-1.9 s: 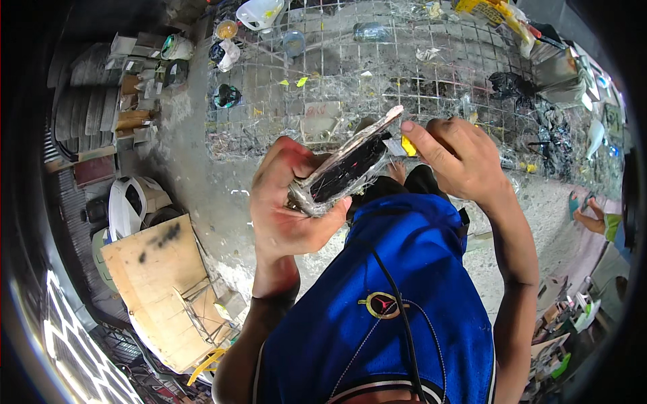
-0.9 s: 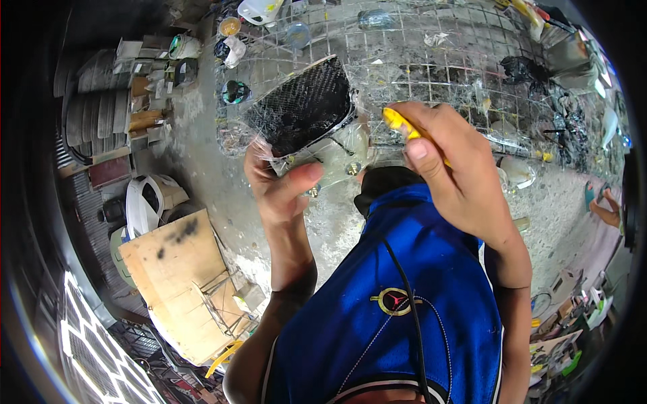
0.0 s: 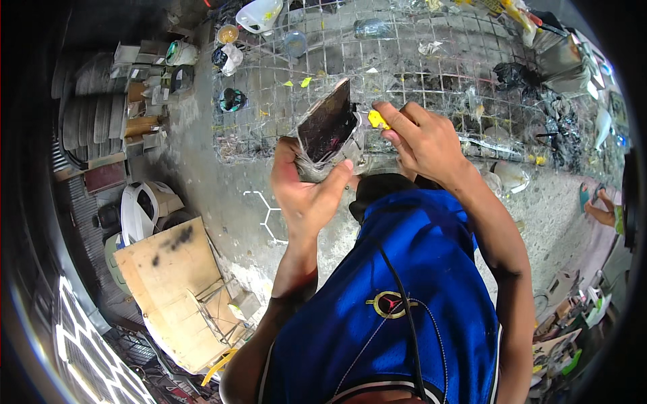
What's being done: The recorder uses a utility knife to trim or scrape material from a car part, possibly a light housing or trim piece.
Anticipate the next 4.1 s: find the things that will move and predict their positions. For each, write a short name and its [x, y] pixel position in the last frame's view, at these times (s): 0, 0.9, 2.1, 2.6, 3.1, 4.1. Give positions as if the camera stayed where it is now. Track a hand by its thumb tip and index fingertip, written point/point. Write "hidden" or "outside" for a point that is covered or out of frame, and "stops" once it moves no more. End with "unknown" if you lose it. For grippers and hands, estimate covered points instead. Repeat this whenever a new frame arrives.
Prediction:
black carbon-fiber car part with pale backing: [329, 128] [317, 133] [322, 110] [332, 119] [347, 135] [329, 125]
yellow utility knife: [380, 121] [455, 88] [380, 172] [375, 157] [372, 153] [386, 174]
left hand: [347, 161]/[323, 143] [334, 166]/[310, 130] [322, 145]/[302, 130] [261, 127]/[311, 113] [262, 119]/[319, 117] [282, 138]/[306, 129]
right hand: [389, 135]/[384, 108] [443, 91]/[445, 96] [382, 160]/[368, 140] [376, 174]/[373, 136] [382, 168]/[371, 141] [392, 148]/[381, 158]

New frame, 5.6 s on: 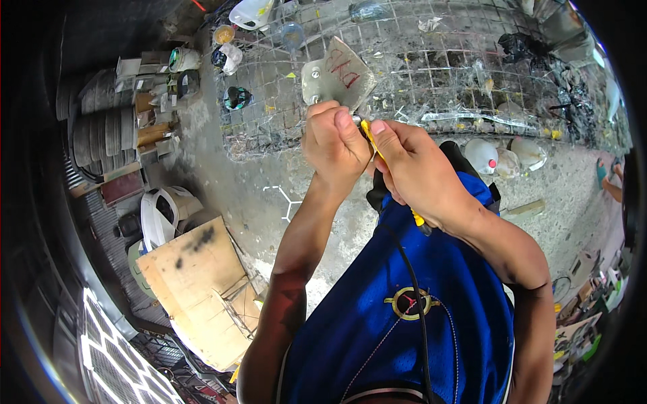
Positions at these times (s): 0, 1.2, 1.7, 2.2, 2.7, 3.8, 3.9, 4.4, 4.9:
black carbon-fiber car part with pale backing: [340, 86] [350, 91] [307, 98] [325, 149] [353, 139] [422, 71] stops
yellow utility knife: [387, 165] [395, 105] [467, 66] [501, 77] [508, 112] [483, 92] [496, 121] [505, 268] [445, 305]
left hand: [347, 111]/[341, 110] [327, 125]/[327, 109] [222, 128]/[259, 120] [199, 181]/[254, 150] [232, 144]/[291, 121] [344, 290]/[350, 300] [348, 279]/[353, 288] [296, 165]/[299, 168] [316, 207]/[316, 209]
right hand: [375, 126]/[374, 153] [357, 120]/[363, 112] [440, 65]/[436, 52] [479, 74]/[487, 78] [482, 104]/[482, 85] [476, 68]/[471, 68] [491, 99]/[486, 99] [517, 259]/[511, 255] [379, 333]/[380, 332]

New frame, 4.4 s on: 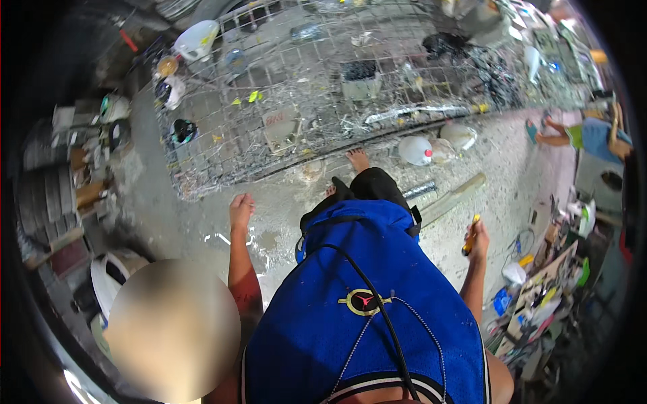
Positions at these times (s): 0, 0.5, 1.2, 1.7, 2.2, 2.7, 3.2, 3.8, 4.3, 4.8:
yellow utility knife: [471, 234] [428, 288] [373, 338] [394, 349] [432, 346] [463, 342] [504, 321] [527, 303] hidden hidden
left hand: [248, 194]/[251, 197] [274, 235]/[274, 238] [295, 199]/[295, 205] [427, 227]/[416, 231] [465, 229]/[462, 226] [550, 255]/[545, 253] [509, 272]/[506, 274] [480, 330]/[476, 329] [460, 343]/[457, 344] [442, 351]/[441, 348]
right hand: [479, 220]/[473, 220] [375, 338]/[375, 336] [368, 340]/[372, 338] [390, 349]/[388, 347] [394, 337]/[392, 335] [456, 342]/[451, 342] [503, 322]/[503, 322] [508, 308]/[506, 308] [520, 278]/[519, 277] [503, 285]/[502, 283]

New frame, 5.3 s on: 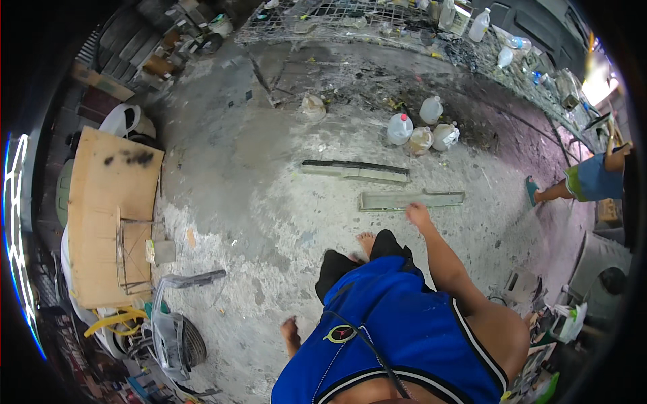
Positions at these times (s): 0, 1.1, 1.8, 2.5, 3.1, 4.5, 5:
left hand: [292, 318]/[292, 314] [233, 216]/[244, 229] [252, 201]/[253, 203] [251, 176]/[252, 181] [251, 192]/[253, 195] [255, 181]/[257, 184] [254, 182]/[256, 185]
right hand: [408, 206]/[406, 207] [405, 177]/[411, 189] [401, 207]/[400, 209] [436, 184]/[397, 127] [94, 152]/[157, 160] unknown

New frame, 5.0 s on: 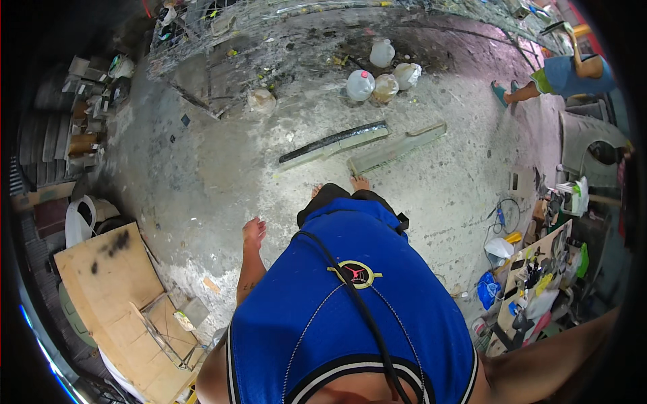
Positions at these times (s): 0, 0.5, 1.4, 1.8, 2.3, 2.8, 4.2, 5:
left hand: [257, 217]/[260, 218] [264, 223]/[266, 225] [242, 238]/[245, 239] [250, 249]/[254, 251] [251, 236]/[254, 238] [260, 240]/[263, 243] [260, 235]/[262, 236] [261, 238]/[268, 245]

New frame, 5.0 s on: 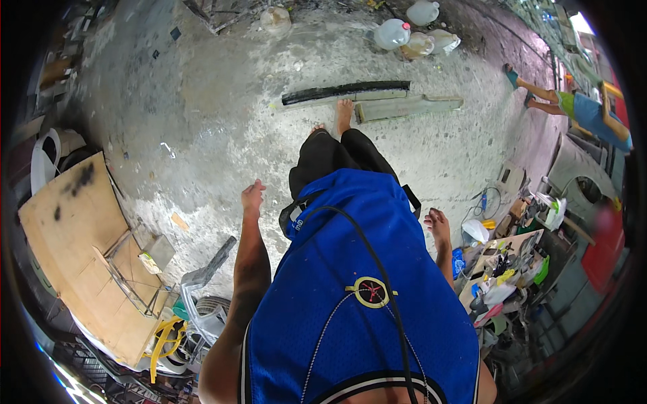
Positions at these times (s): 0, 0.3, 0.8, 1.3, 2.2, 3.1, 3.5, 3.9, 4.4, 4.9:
left hand: [257, 178]/[264, 187] [246, 177]/[251, 185] [241, 176]/[249, 183] [246, 178]/[245, 182] [256, 182]/[255, 185] [322, 185]/[317, 188] [335, 156]/[329, 157] [334, 171]/[327, 174] [334, 173]/[329, 177] [333, 175]/[329, 179]
right hand: [431, 211]/[430, 210] [422, 219]/[420, 219] [421, 211]/[419, 210] [427, 201]/[424, 200] [433, 218]/[431, 217] [465, 195]/[460, 195] [444, 202]/[439, 202] [450, 199]/[444, 199] [451, 191]/[446, 190] [457, 187]/[453, 186]

